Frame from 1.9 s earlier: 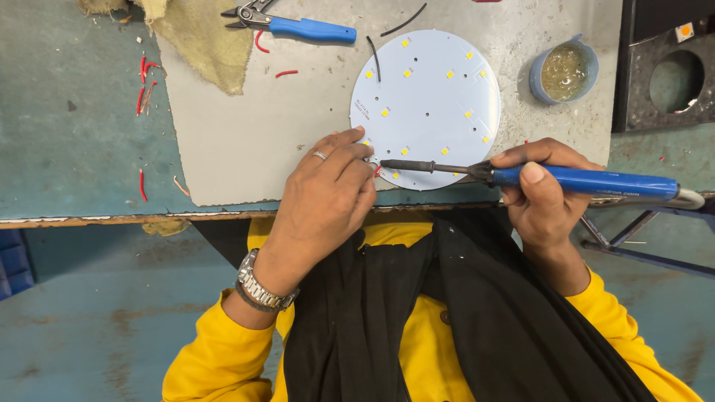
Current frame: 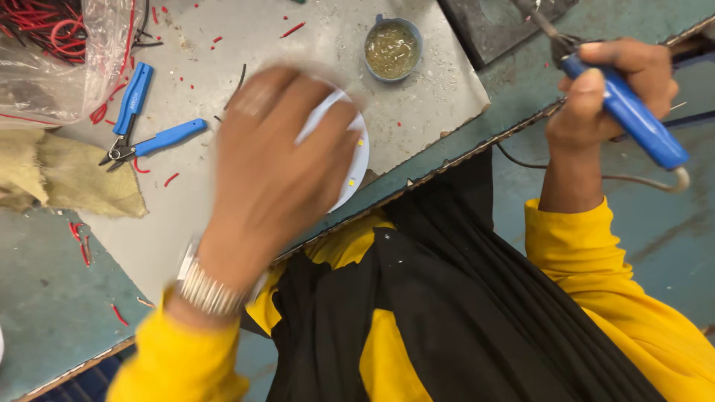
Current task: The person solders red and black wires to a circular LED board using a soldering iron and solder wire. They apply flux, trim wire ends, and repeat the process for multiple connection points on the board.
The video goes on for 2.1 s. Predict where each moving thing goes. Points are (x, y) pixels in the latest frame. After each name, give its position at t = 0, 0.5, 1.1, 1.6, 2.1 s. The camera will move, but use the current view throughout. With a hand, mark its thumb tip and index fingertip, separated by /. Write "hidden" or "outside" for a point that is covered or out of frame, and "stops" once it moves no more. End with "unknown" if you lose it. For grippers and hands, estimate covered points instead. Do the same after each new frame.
blue-handled soldering iron: (598, 85) (670, 123) (679, 114) (598, 120) (590, 124)
right hand: (594, 77)/(598, 53) (713, 120)/(702, 98) outside/(686, 104) (629, 110)/(604, 106) (619, 110)/(595, 107)

